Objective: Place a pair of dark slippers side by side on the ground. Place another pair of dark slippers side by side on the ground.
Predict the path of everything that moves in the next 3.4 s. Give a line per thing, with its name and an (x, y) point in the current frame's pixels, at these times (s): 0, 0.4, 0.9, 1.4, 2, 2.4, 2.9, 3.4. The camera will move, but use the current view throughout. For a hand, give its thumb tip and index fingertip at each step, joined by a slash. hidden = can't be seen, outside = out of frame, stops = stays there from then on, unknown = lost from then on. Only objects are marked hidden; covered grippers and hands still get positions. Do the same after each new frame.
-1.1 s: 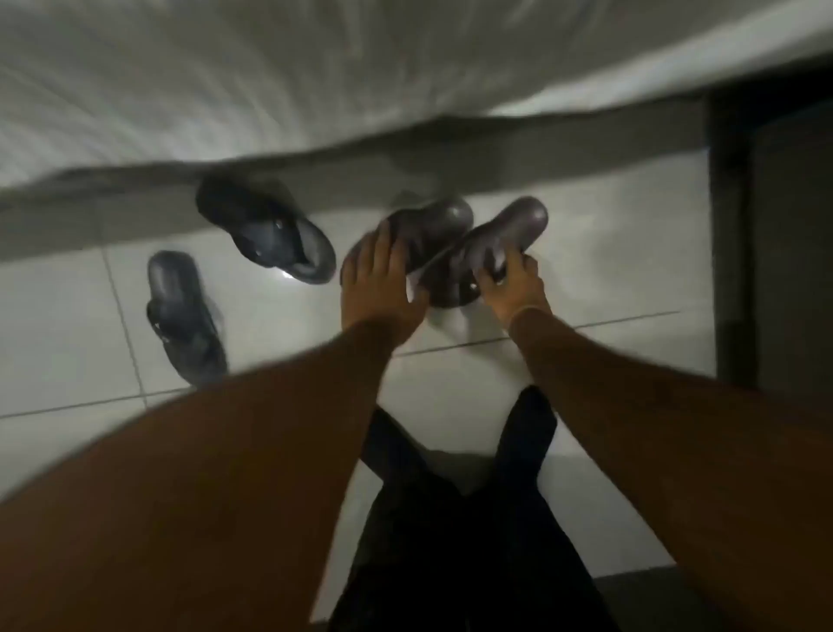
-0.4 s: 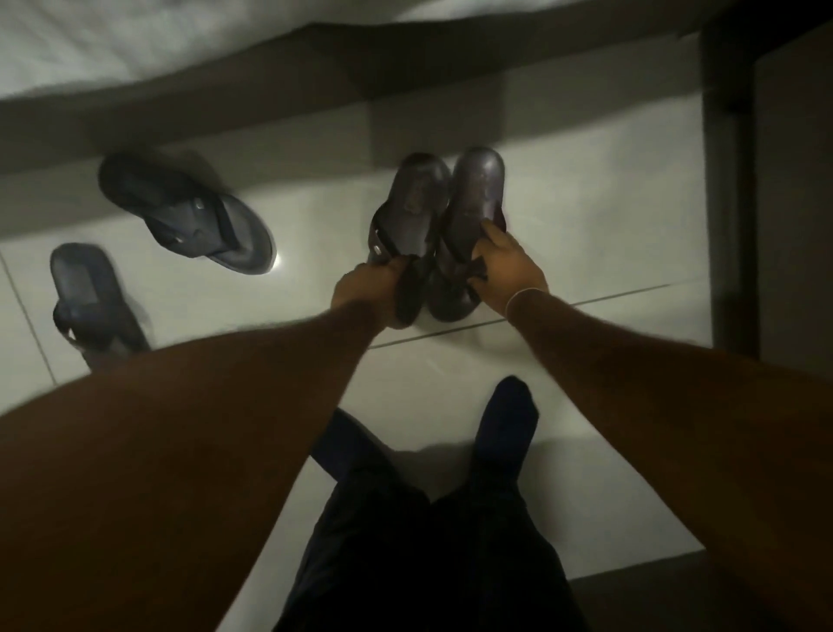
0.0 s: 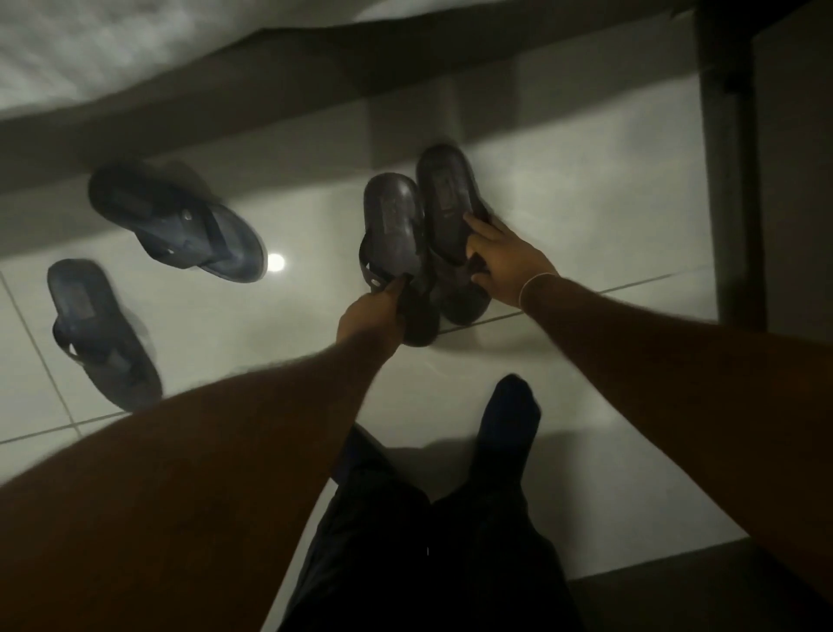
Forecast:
dark brown slipper: (397, 254) (394, 242) (395, 245) (393, 245) (396, 235) stops
dark brown slipper: (453, 232) (454, 243) (453, 241) (452, 236) (412, 218) stops
dark navy slipper: (177, 224) (177, 224) (177, 224) (177, 224) (177, 224) (177, 227) (153, 294) (161, 310)
left hand: (402, 296)/(399, 286) (399, 307)/(398, 263) (402, 315)/(399, 265) (403, 315)/(397, 261) (198, 346)/(161, 318) (101, 362)/(97, 359) (109, 379)/(99, 343) (115, 380)/(103, 338)
right hand: (480, 280)/(477, 263) (480, 291)/(477, 273) (479, 288)/(478, 270) (478, 287)/(473, 266) (326, 301)/(288, 262) (208, 264)/(169, 222) (173, 350)/(143, 315) (174, 370)/(151, 334)

